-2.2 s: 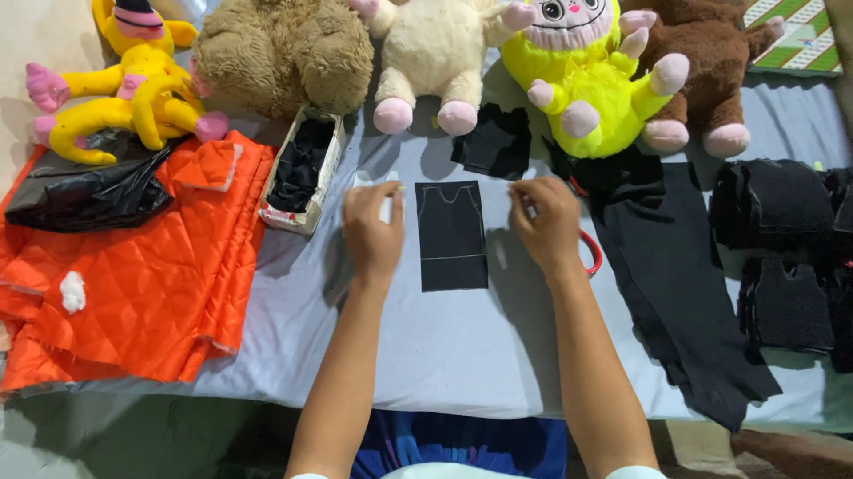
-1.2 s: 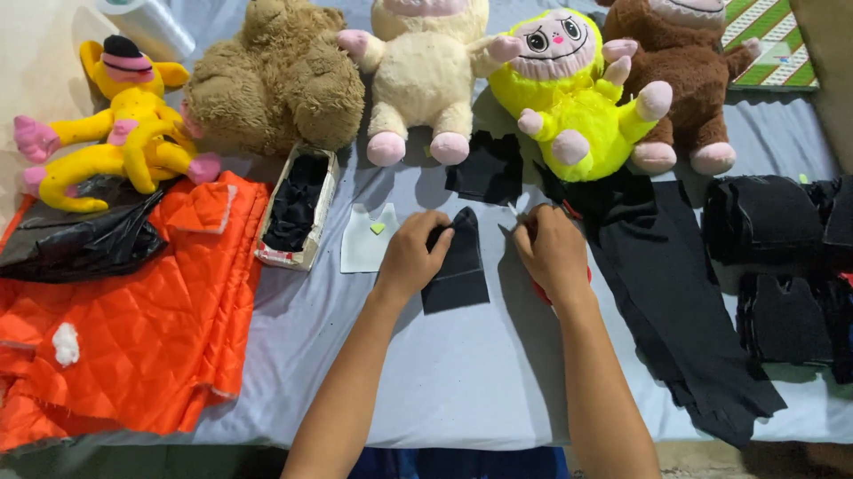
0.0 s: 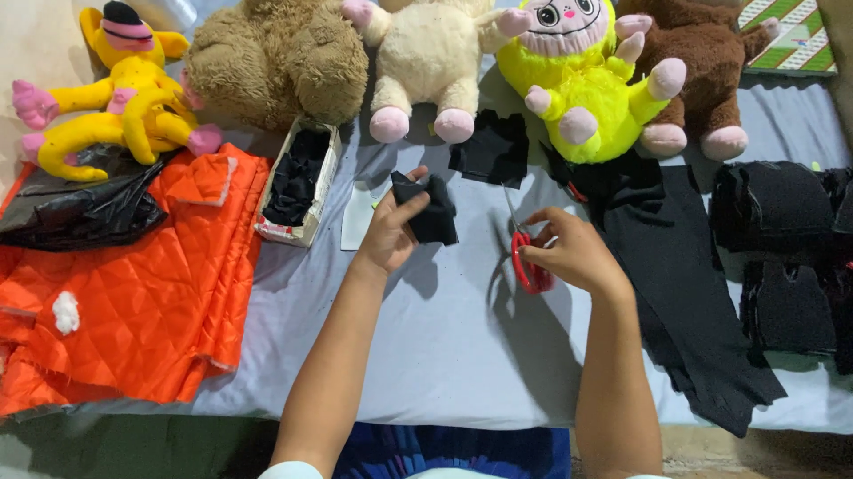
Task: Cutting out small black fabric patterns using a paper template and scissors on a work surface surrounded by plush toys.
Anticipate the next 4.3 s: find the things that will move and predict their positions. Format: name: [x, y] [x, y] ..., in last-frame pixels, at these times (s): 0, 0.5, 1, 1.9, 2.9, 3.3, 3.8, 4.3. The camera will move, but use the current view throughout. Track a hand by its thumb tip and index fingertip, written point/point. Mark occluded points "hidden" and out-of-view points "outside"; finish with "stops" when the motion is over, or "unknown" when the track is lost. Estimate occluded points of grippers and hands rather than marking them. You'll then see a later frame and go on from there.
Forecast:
small black fabric piece with chalk outline: [428, 210] [425, 199] [455, 217] [435, 209] [431, 195] [441, 188] [428, 188] [431, 187]
red-handled scissors: [521, 242] [487, 213] [537, 216] [531, 232] [494, 241] [501, 234] [469, 231] [477, 232]
left hand: [426, 196]/[425, 169] [419, 191]/[420, 159] [451, 213]/[442, 170] [435, 199]/[434, 178] [445, 208]/[428, 156] [460, 199]/[445, 142] [447, 200]/[428, 146] [448, 204]/[428, 141]
right hand: [521, 252]/[530, 225] [488, 214]/[475, 195] [493, 210]/[511, 203] [482, 223]/[472, 222] [464, 254]/[454, 262] [462, 238]/[453, 242] [457, 246]/[450, 249] [455, 244]/[448, 252]

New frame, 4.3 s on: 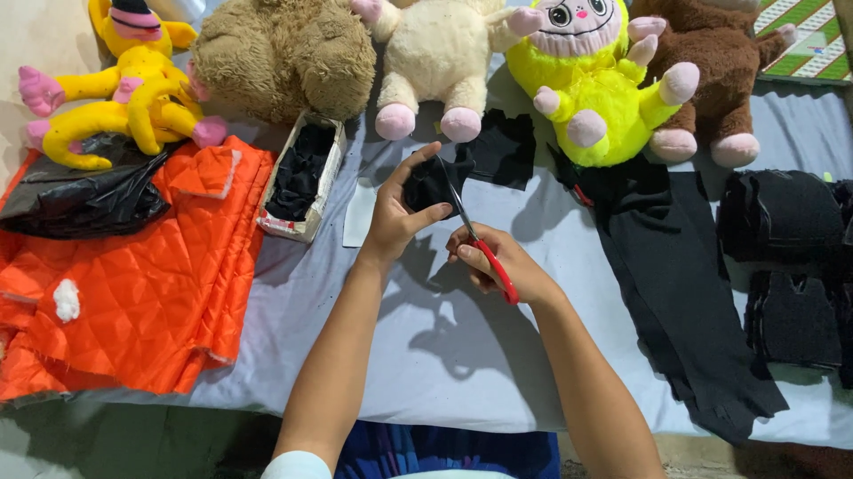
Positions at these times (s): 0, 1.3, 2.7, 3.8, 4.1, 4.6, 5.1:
small black fabric piece with chalk outline: [433, 185] [430, 183] [428, 183] [488, 229] [471, 223] [443, 209] [432, 203]
red-handled scissors: [475, 237] [473, 236] [471, 241] [518, 220] [520, 211] [516, 213] [499, 252]
left hand: [450, 203]/[432, 139] [448, 204]/[428, 139] [446, 204]/[424, 137] [486, 225]/[495, 207] [468, 221]/[452, 196] [429, 186]/[448, 169] [444, 201]/[439, 158]
right hand: [456, 244]/[448, 251] [458, 243]/[452, 254] [450, 248]/[456, 264] [492, 230]/[485, 224] [496, 214]/[492, 205] [489, 209]/[490, 200] [485, 258]/[471, 274]

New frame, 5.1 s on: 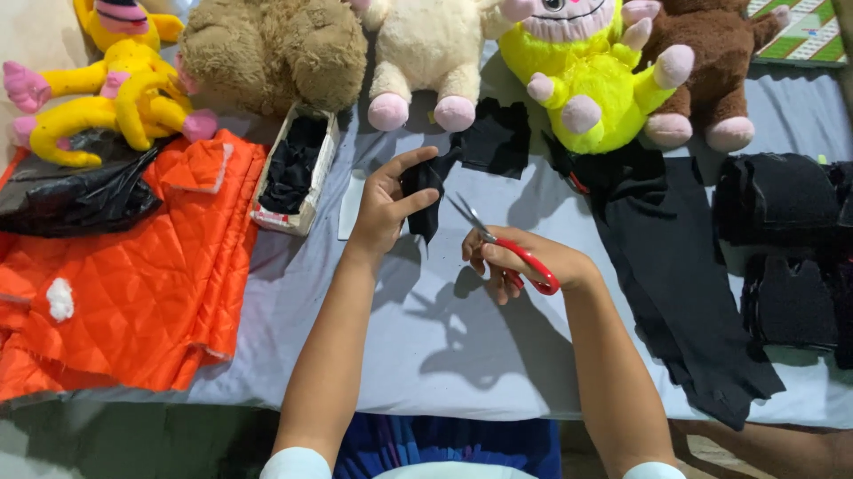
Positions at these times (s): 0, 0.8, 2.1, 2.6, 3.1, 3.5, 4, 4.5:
small black fabric piece with chalk outline: [425, 193] [431, 206] [430, 204] [425, 198] [457, 219] [449, 213] [434, 210] [442, 212]
red-handled scissors: [493, 241] [472, 233] [474, 235] [482, 230] [531, 196] [534, 197] [490, 239] [487, 237]
left hand: [437, 191]/[432, 148] [448, 217]/[448, 163] [449, 215]/[447, 161] [442, 207]/[437, 154] [457, 202]/[463, 170] [439, 189]/[460, 173] [446, 204]/[450, 170] [457, 218]/[460, 177]
right hand: [479, 247]/[467, 264] [453, 240]/[449, 248] [451, 245]/[463, 258] [457, 236]/[462, 250] [500, 196]/[501, 196] [509, 189]/[506, 193] [472, 248]/[477, 262] [466, 244]/[478, 259]

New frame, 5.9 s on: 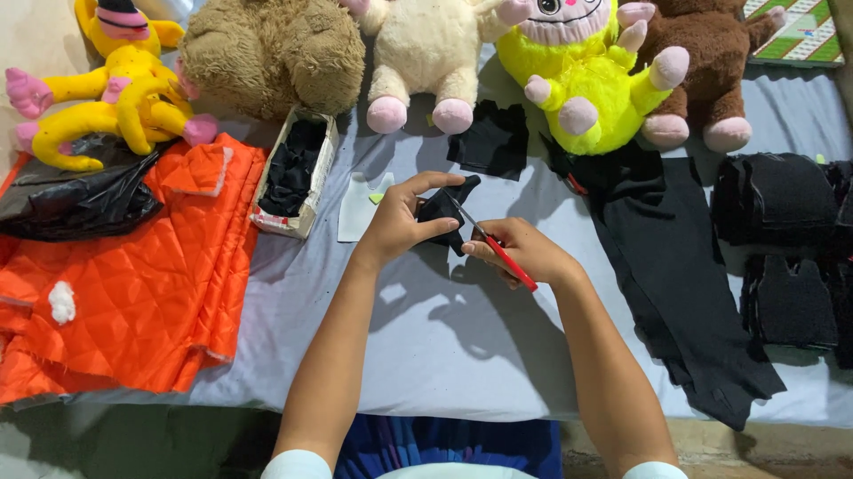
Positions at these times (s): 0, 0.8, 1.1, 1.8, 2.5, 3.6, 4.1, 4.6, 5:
small black fabric piece with chalk outline: [443, 213] [444, 216] [438, 223] [438, 223] [446, 216] [454, 243] [453, 214] [436, 207] [443, 210]
red-handled scissors: [488, 239] [488, 238] [491, 237] [517, 192] [499, 213] [508, 206] [502, 208] [489, 227] [486, 228]
black fabric offcut strip: hidden hidden [463, 189] [495, 206] hidden hidden hidden [498, 190] [498, 190]
left hand: [460, 223]/[463, 177] [461, 231]/[464, 181] [459, 227]/[460, 176] [455, 215]/[464, 177] [461, 214]/[459, 157] [456, 220]/[464, 234] [453, 193]/[453, 185] [431, 180]/[442, 175] [451, 183]/[452, 194]
right hand: [467, 250]/[485, 263] [465, 249]/[487, 265] [469, 249]/[489, 263] [495, 188]/[509, 165] [472, 225]/[472, 209] [486, 213]/[476, 193] [477, 213]/[472, 197] [468, 223]/[450, 223] [460, 230]/[461, 238]

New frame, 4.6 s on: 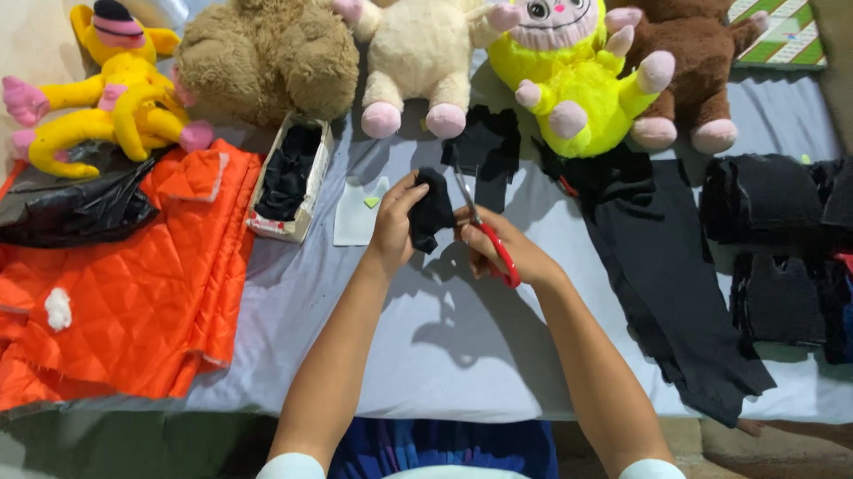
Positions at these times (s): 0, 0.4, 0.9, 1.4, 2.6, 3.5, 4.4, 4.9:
small black fabric piece with chalk outline: [431, 210] [437, 213] [439, 213] [442, 211] [442, 212] [468, 220] [467, 193] [464, 237]
red-handled scissors: [482, 229] [480, 230] [481, 228] [480, 230] [487, 225] [522, 198] [518, 201] [506, 211]
left hand: [426, 183]/[436, 179] [445, 186]/[446, 197] [445, 187]/[445, 198] [446, 190]/[449, 199] [444, 190]/[450, 196] [448, 212]/[451, 171] [418, 181]/[434, 147] [474, 241]/[480, 220]
right hand: [462, 225]/[445, 226] [455, 233]/[456, 241] [458, 232]/[457, 242] [457, 235]/[460, 245] [463, 225]/[462, 236] [496, 198]/[493, 191] [493, 206]/[490, 198] [474, 223]/[473, 208]

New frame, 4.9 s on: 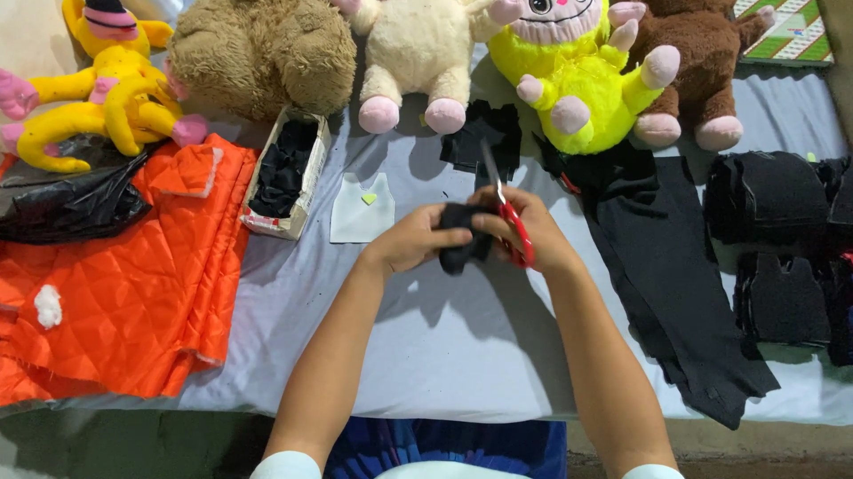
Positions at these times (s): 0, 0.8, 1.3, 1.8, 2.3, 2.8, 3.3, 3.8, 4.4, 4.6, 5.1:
small black fabric piece with chalk outline: [462, 236] [453, 209] [452, 207] [453, 207] [454, 207] [454, 208] [451, 194] [448, 199] [450, 201] [450, 190] [459, 204]
left hand: [472, 239]/[479, 218] [451, 193]/[451, 191] [454, 193]/[454, 187] [453, 195]/[450, 192] [457, 194]/[453, 192] [457, 190]/[450, 196] [443, 174]/[446, 174] [448, 180]/[447, 175] [443, 176]/[445, 207] [447, 186]/[441, 162] [444, 191]/[462, 175]
right hand: [472, 221]/[472, 205] [471, 205]/[476, 201] [472, 204]/[474, 200] [472, 204]/[473, 198] [472, 206]/[474, 201] [473, 209]/[473, 202] [482, 193]/[482, 185] [471, 200]/[474, 195] stops

